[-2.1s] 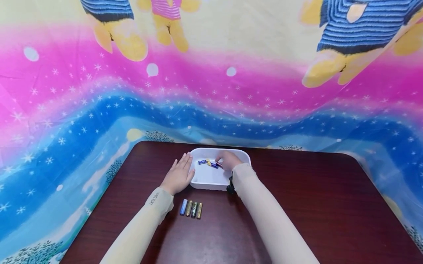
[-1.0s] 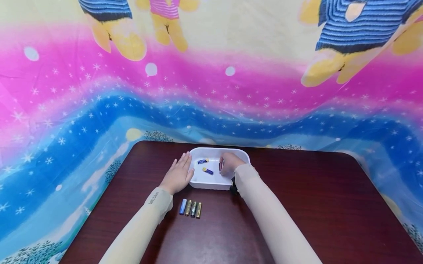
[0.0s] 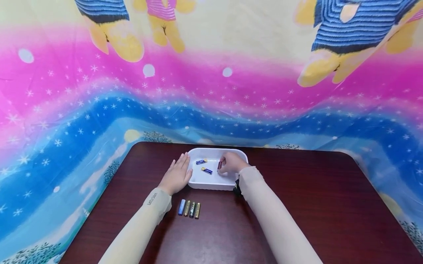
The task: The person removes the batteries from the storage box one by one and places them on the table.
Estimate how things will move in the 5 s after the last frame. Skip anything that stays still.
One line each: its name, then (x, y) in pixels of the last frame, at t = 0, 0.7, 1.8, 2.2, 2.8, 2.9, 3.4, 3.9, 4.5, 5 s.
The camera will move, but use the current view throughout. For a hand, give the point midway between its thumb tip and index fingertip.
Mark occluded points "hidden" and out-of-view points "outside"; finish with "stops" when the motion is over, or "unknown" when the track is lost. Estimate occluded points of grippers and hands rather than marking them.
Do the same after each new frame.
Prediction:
dark red battery: (220, 165) (220, 165) (220, 174) (218, 179) (215, 186) (215, 188) (211, 197) (208, 204) (205, 207) (205, 209)
right hand: (222, 169) (223, 168) (222, 176) (220, 182) (217, 188) (217, 190) (213, 199) (211, 206) (207, 209) (207, 211)

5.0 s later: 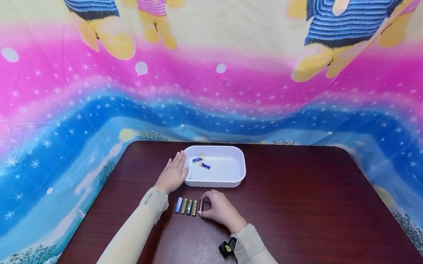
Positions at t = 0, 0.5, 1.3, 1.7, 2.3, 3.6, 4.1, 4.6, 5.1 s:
right hand: (203, 209) (202, 210) (203, 210) (202, 210) (202, 209) (213, 176) (211, 168) (209, 160) (206, 158)

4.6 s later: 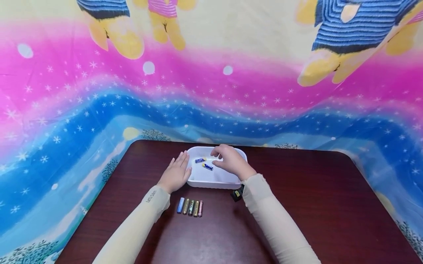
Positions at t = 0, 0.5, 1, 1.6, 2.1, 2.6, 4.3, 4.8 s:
right hand: (213, 161) (209, 159) (212, 159) (212, 163) (211, 164) (211, 166) (213, 171) (216, 171)

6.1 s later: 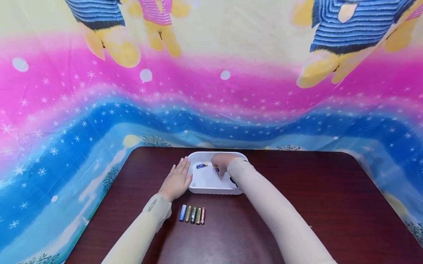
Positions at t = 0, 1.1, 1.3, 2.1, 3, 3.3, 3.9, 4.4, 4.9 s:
blue and yellow battery: (217, 169) (216, 166) (215, 167) (217, 171) (220, 182) (220, 186) (215, 199) (215, 206) (213, 210)
right hand: (222, 175) (217, 167) (216, 168) (217, 173) (221, 183) (220, 188) (217, 201) (216, 208) (214, 212)

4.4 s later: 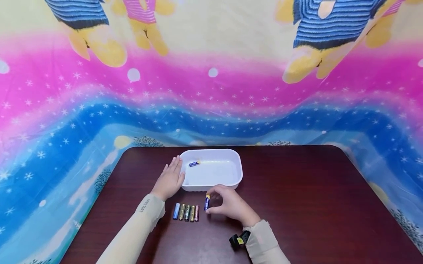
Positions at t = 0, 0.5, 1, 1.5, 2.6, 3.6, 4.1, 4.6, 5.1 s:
blue and yellow battery: (207, 202) (205, 206) (204, 210) (203, 212) stops
right hand: (208, 205) (206, 208) (205, 211) (203, 213) (203, 215) (203, 211) (205, 204) (207, 198) (206, 192)

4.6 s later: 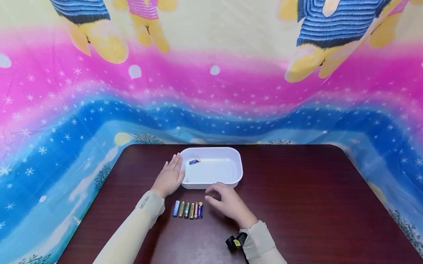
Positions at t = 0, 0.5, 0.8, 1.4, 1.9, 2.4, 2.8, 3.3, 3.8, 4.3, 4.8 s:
right hand: (207, 197) (206, 191) (207, 183) (208, 171) (206, 159) (203, 150) (199, 150) (195, 153) (198, 158) (197, 162) (197, 163)

